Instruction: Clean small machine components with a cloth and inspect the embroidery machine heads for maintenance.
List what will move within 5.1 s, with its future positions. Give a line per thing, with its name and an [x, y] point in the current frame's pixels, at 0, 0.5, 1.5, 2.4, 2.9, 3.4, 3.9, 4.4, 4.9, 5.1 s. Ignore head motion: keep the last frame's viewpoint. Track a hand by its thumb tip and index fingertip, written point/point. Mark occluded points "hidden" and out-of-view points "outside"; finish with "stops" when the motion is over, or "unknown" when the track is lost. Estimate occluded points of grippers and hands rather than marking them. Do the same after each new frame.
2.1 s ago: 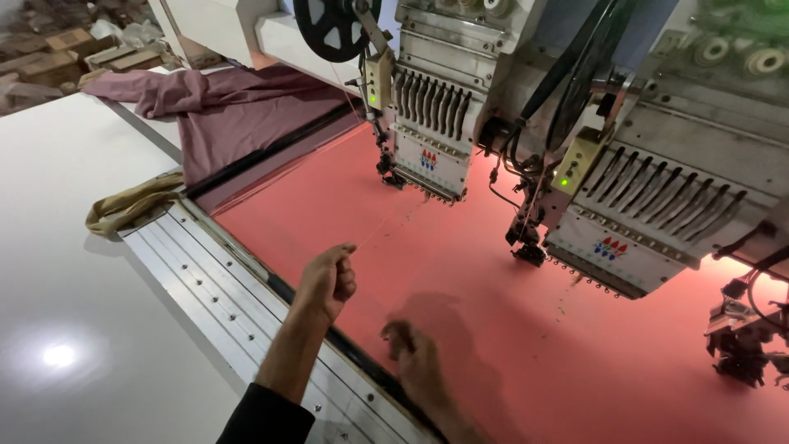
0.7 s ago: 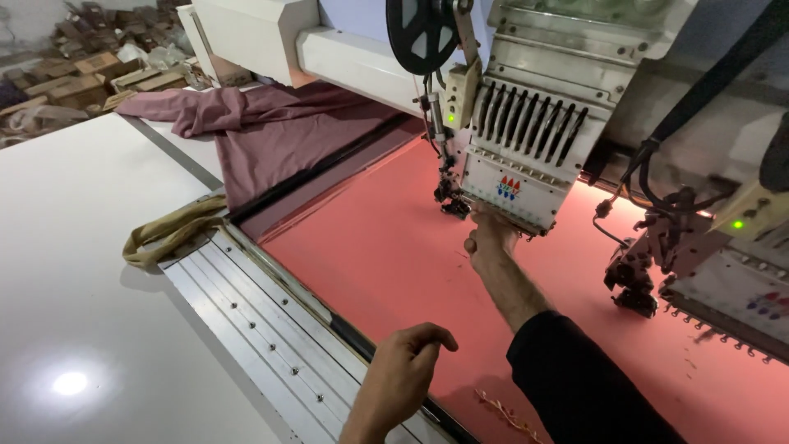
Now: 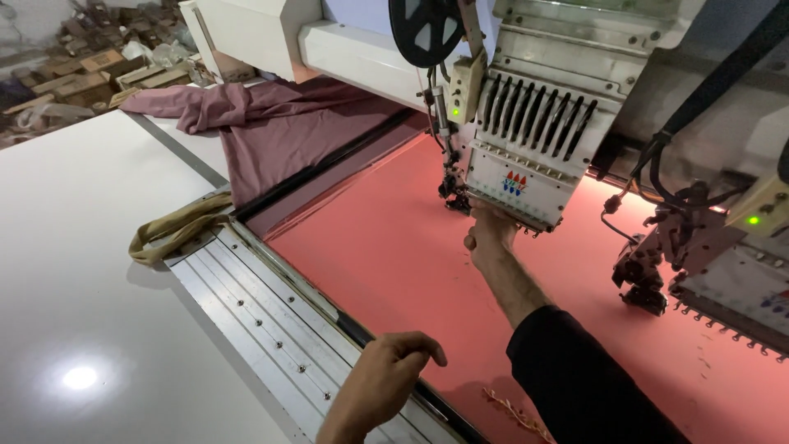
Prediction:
thin loose thread scrap: hidden hidden [390, 333] outside outside hidden hidden hidden hidden hidden
left hand: [415, 357]/[442, 371] [416, 365]/[442, 381] [374, 319]/[375, 348] outside outside unknown
right hand: [477, 212]/[468, 204] [478, 205]/[467, 203] [381, 404]/[370, 427] outside unknown

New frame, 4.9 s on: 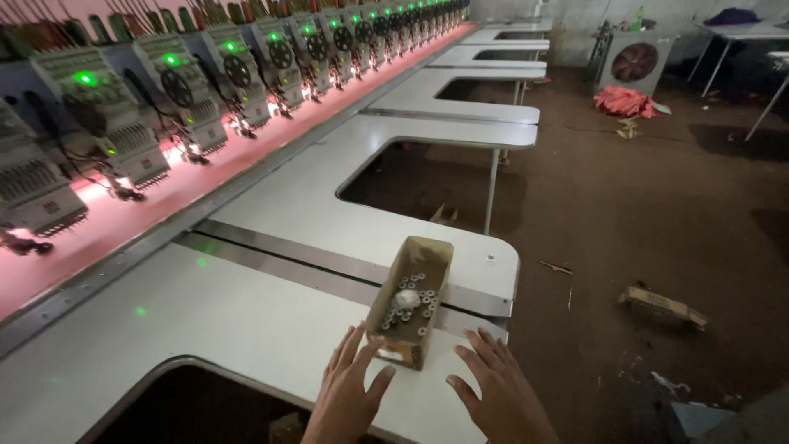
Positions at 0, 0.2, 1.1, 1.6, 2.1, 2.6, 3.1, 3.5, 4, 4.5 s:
white wad of thread: [407, 298] [407, 298] [438, 221] [450, 214] [433, 260] [422, 249] [442, 272] [447, 254] [434, 255] [449, 258]
left hand: [390, 367]/[385, 340] [389, 384]/[383, 353] [391, 307]/[377, 275] [378, 316]/[377, 312] [342, 331]/[341, 329] [390, 331]/[389, 329] [356, 315]/[356, 315] [348, 329]/[341, 325] [382, 338]/[373, 338] [347, 332]/[347, 336]
right hand: [450, 378]/[455, 349] [456, 402]/[458, 372] [387, 287]/[371, 286] [386, 281]/[377, 276] [375, 312]/[371, 325] [376, 287]/[366, 296] [384, 330]/[379, 346] [378, 285]/[384, 306] [376, 285]/[371, 291] [378, 316]/[385, 333]

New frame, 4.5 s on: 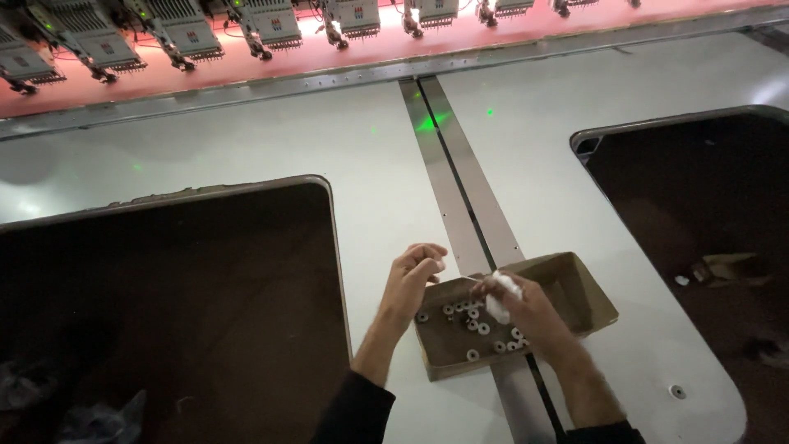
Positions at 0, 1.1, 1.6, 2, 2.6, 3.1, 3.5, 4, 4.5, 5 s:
white wad of thread: [501, 297] [514, 302] [560, 265] [507, 300] [550, 269] [500, 309] [542, 278] [503, 310] [510, 299] [553, 271]
left hand: [447, 263]/[448, 266] [475, 258]/[480, 260] [485, 292]/[488, 287] [455, 236]/[462, 237] [490, 306]/[496, 301] [468, 263]/[472, 261] [490, 315]/[493, 307] [465, 256]/[469, 255] [477, 277]/[481, 274] [498, 325]/[506, 314]
right hand: [485, 278]/[479, 298] [495, 288]/[488, 309] [547, 245]/[539, 236] [482, 288]/[477, 304] [527, 248]/[522, 259] [476, 297]/[475, 320] [528, 246]/[517, 279] [482, 294]/[477, 308] [486, 281]/[479, 296] [535, 246]/[521, 250]

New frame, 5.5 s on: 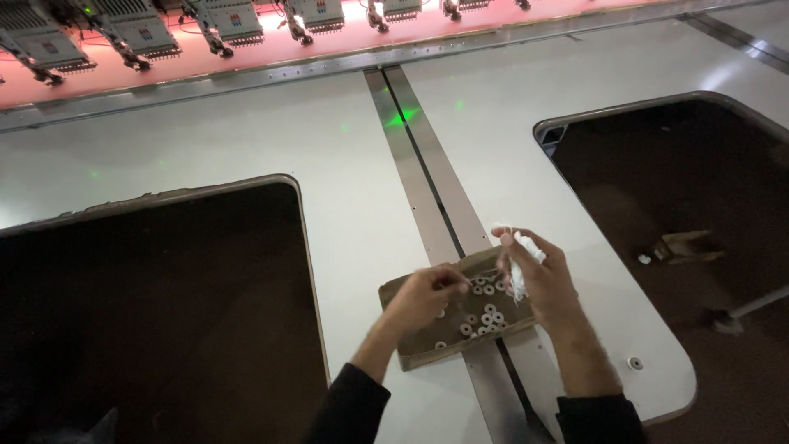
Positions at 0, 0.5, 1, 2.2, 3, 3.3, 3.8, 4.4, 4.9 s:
white wad of thread: [523, 260] [502, 280] [466, 315] [516, 269] [497, 294] [480, 331] [597, 260] [482, 311] [511, 278]
left hand: [467, 294]/[471, 289] [449, 272]/[457, 263] [444, 249]/[448, 251] [470, 296]/[473, 289] [453, 286]/[455, 288] [433, 244]/[437, 248] [447, 290]/[450, 291] [411, 224]/[420, 225] [458, 267]/[455, 268]
right hand: [499, 236]/[491, 234] [485, 257]/[474, 275] [449, 295]/[447, 314] [506, 233]/[495, 252] [476, 289]/[478, 270] [454, 292]/[445, 312] [604, 210]/[602, 217] [453, 273]/[450, 297] [482, 244]/[486, 233]

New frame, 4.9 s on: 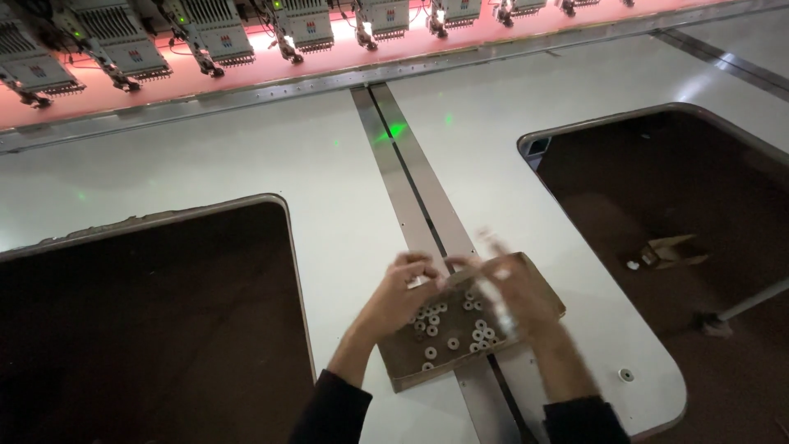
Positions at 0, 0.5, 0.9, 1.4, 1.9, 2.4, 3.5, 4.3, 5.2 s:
white wad of thread: [499, 294] [494, 288] [468, 340] [551, 240] [481, 310] [477, 308] [451, 285] [518, 250] [543, 248]
left hand: [447, 283]/[445, 284] [461, 307]/[471, 304] [403, 242]/[406, 242] [452, 309]/[453, 303] [422, 281]/[418, 258] [446, 275]/[450, 275] [448, 296]/[451, 287] [459, 331]/[461, 320] [447, 313]/[451, 309]
right hand: [470, 260]/[473, 249] [477, 250]/[468, 245] [433, 308]/[430, 327] [527, 215]/[523, 203] [465, 270]/[458, 294] [464, 282]/[446, 279] [475, 260]/[482, 266] [489, 252]/[502, 235] [527, 238]/[524, 233]

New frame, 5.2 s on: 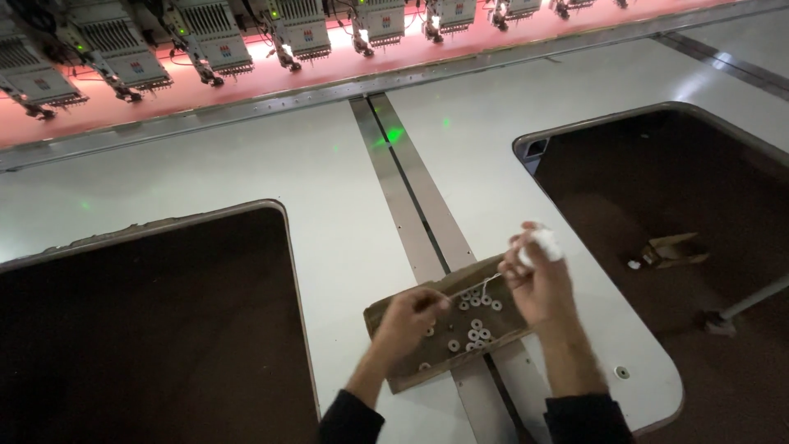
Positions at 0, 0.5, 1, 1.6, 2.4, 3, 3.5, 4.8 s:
white wad of thread: [540, 245] [466, 298] [520, 254] [499, 272] [490, 281] [468, 304] [514, 262] [472, 284]
left hand: [446, 311]/[450, 307] [375, 236]/[378, 233] [441, 285]/[444, 279] [476, 318]/[480, 312] [469, 319]/[472, 297] [396, 229]/[400, 232] [442, 289]/[444, 286] [436, 303]/[444, 283]
right hand: [524, 235]/[522, 231] [457, 287]/[458, 302] [502, 239]/[494, 231] [514, 238]/[499, 247] [499, 242]/[483, 260] [449, 300]/[441, 310] [506, 246]/[491, 240] [460, 264]/[455, 269]

